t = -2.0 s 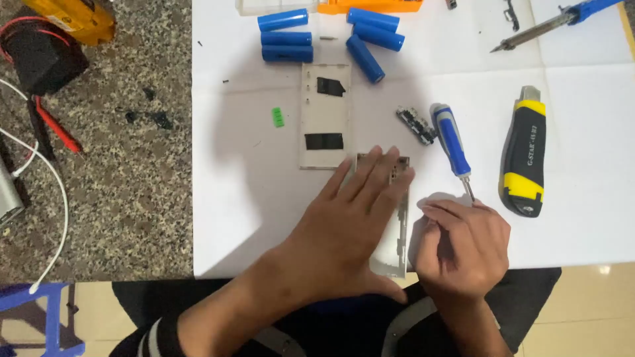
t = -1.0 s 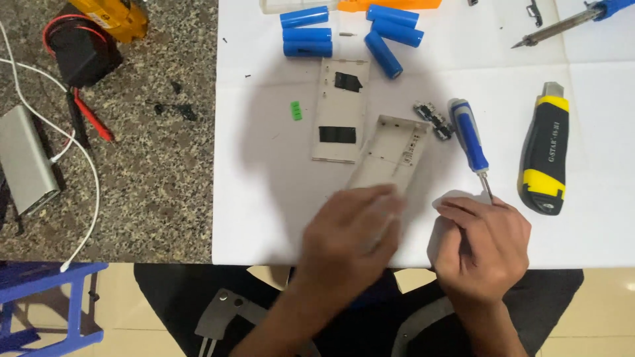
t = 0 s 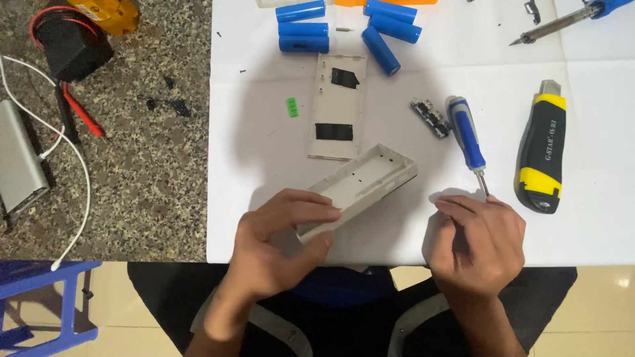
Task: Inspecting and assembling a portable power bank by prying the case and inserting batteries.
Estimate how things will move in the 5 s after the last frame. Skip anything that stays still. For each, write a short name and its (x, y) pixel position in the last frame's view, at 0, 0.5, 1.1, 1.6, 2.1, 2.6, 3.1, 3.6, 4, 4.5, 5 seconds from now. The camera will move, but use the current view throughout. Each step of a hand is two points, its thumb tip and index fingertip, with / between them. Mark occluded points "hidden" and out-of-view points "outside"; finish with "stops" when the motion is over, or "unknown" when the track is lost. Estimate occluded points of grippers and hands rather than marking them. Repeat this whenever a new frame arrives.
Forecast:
white power bank case shell: (355, 192) (357, 199) (334, 214) (317, 198) (318, 194) stops
black display cover panel: (394, 180) (404, 196) (372, 203) (340, 168) (339, 165) (338, 165) (337, 164) (333, 161) (333, 162) (337, 165) (337, 167)
blue-handled screwdriver: (469, 144) (470, 147) (512, 191) (455, 210) (429, 232) (423, 232) (417, 234) (413, 234) (409, 234) (400, 228) (405, 220)
left hand: (331, 236)/(335, 215) (308, 215)/(318, 189) (353, 236)/(353, 199) (343, 205)/(323, 168) (349, 204)/(322, 165) (342, 196)/(313, 160) (341, 195)/(310, 153) (336, 196)/(311, 158) (336, 197)/(312, 159) (345, 199)/(316, 162) (347, 199)/(319, 165)
right hand: (460, 210)/(438, 206) (453, 156)/(482, 113) (519, 178)/(584, 126) (474, 219)/(475, 219) (433, 248)/(425, 223) (429, 246)/(419, 226) (421, 245)/(412, 228) (418, 245)/(411, 226) (414, 246)/(407, 226) (411, 240)/(405, 218) (417, 224)/(409, 206)

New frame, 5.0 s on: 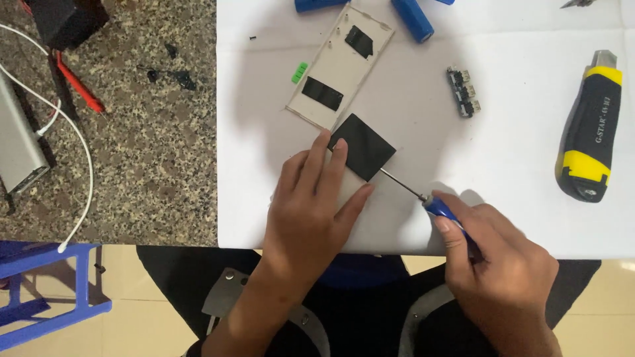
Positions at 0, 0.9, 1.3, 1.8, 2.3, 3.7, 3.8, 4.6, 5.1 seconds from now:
white power bank case shell: (340, 176) (342, 178) (345, 179) (347, 178) (348, 178) (341, 173) (344, 177) (355, 188) (358, 189)
black display cover panel: (363, 147) (366, 148) (366, 148) (368, 148) (369, 148) (362, 142) (366, 147) (381, 159) (386, 161)
blue-handled screwdriver: (435, 206) (465, 212) (461, 212) (465, 208) (464, 209) (447, 203) (442, 204) (437, 203) (435, 194)
left hand: (372, 183)/(343, 145) (372, 185)/(345, 146) (372, 180)/(336, 138) (376, 175)/(336, 136) (378, 176)/(338, 138) (372, 178)/(331, 130) (375, 185)/(339, 131) (392, 187)/(353, 137) (393, 186)/(359, 135)
right hand: (450, 210)/(441, 191) (481, 220)/(474, 200) (479, 221)/(469, 197) (480, 219)/(472, 197) (480, 220)/(470, 200) (451, 205)/(450, 195) (447, 208)/(445, 195) (438, 213)/(443, 190) (436, 200)/(439, 180)

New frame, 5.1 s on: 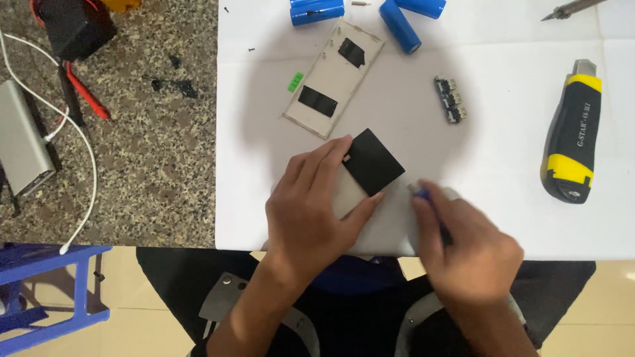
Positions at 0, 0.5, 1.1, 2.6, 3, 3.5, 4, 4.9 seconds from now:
white power bank case shell: (346, 188) (345, 187) (328, 178) (397, 160) (395, 155) (396, 153) stops
black display cover panel: (373, 162) (372, 161) (357, 199) (358, 182) (356, 172) (357, 171) (357, 166) (361, 170)
blue-handled screwdriver: (422, 194) (424, 194) (471, 204) (462, 244) (437, 246) (433, 248) (411, 246) (443, 244)
left hand: (380, 186)/(347, 138) (379, 186)/(346, 135) (282, 230)/(375, 162) (370, 197)/(371, 142) (369, 198)/(357, 132) (365, 196)/(355, 133) (368, 190)/(353, 130) (372, 191)/(354, 132)
right hand: (423, 200)/(425, 181) (425, 204)/(429, 184) (468, 219)/(476, 201) (470, 259)/(473, 237) (442, 255)/(447, 239) (434, 259)/(442, 236) (414, 255)/(418, 231) (451, 243)/(447, 232)

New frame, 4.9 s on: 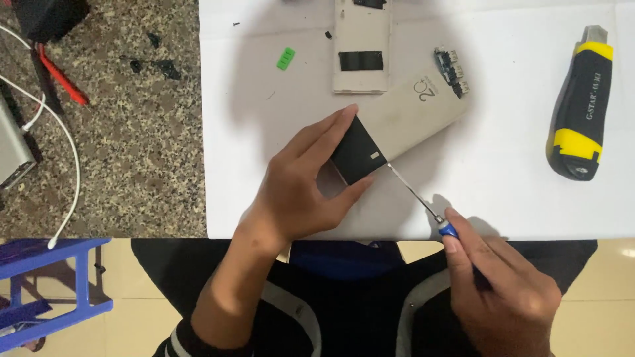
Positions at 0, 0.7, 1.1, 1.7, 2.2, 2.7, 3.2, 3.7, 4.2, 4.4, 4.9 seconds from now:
blue-handled screwdriver: (446, 228) (437, 231) (440, 229) (421, 230) (416, 230) (404, 229) (444, 224) (458, 212) (461, 167) (467, 181) (429, 227)
right hand: (454, 227)/(450, 216) (446, 231)/(443, 217) (447, 228)/(444, 213) (428, 237)/(427, 214) (421, 237)/(423, 216) (407, 238)/(411, 215) (448, 229)/(449, 208) (466, 216)/(462, 196) (458, 163)/(470, 156) (470, 176)/(471, 170) (433, 236)/(429, 211)

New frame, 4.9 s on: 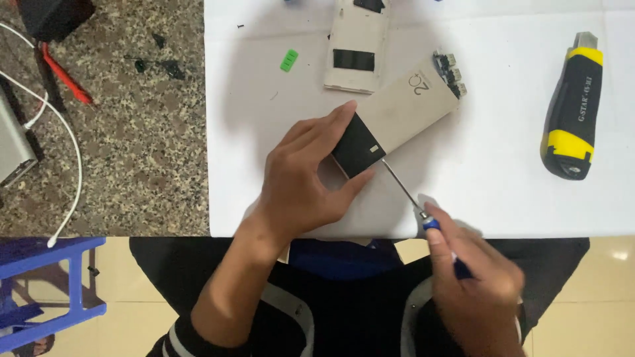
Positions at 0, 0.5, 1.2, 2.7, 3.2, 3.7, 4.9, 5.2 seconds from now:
white power bank case shell: (395, 117) (395, 109) (399, 131) (399, 157) (394, 171) (374, 190) stops
black display cover panel: (357, 147) (356, 139) (358, 146) (336, 127) (266, 106) (272, 94) (317, 73) (310, 70)
blue-handled screwdriver: (430, 223) (417, 218) (442, 201) (477, 128) (479, 133) (458, 188) (465, 131) (469, 128)
left hand: (371, 170)/(349, 105) (368, 161)/(347, 103) (367, 177)/(352, 109) (351, 156)/(332, 102) (257, 99)/(238, 63) (267, 112)/(248, 58) (346, 106)/(352, 27) (360, 90)/(367, 51)
right hand: (434, 231)/(430, 207) (422, 223)/(422, 200) (448, 212)/(444, 186) (408, 156)/(441, 125) (410, 154)/(468, 172) (416, 190)/(421, 192) (434, 136)/(453, 142) (451, 136)/(470, 132)

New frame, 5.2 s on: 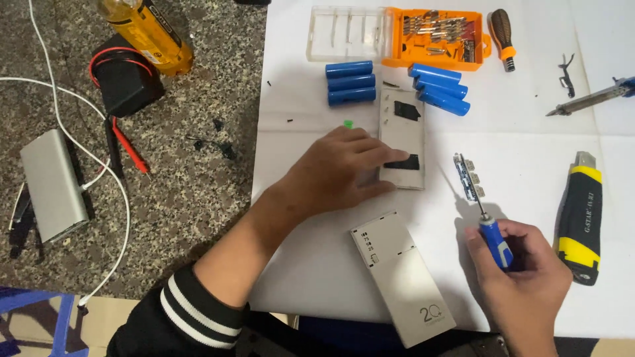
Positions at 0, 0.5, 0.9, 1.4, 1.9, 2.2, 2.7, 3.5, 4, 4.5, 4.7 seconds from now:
blue-handled screwdriver: (488, 226) (514, 219) (510, 201) (501, 200) stops
white back cover with black tape: (402, 137) (413, 144) stops
left hand: (394, 188)/(403, 160) (369, 149)/(378, 129) (362, 138)/(372, 123) (359, 140)/(375, 125) (208, 70)/(215, 50) (169, 86)/(173, 74) (202, 104)/(191, 80) (171, 107)/(174, 76) (187, 113)/(188, 94) (240, 134)/(230, 115) (256, 160)/(243, 131)
right hand: (473, 232)/(489, 230) (498, 228)/(525, 212) (514, 230)/(527, 211) (505, 231)/(519, 214) (504, 232)/(512, 217) (507, 233)/(511, 215) (504, 233)/(509, 215) (508, 229)/(517, 219) stops

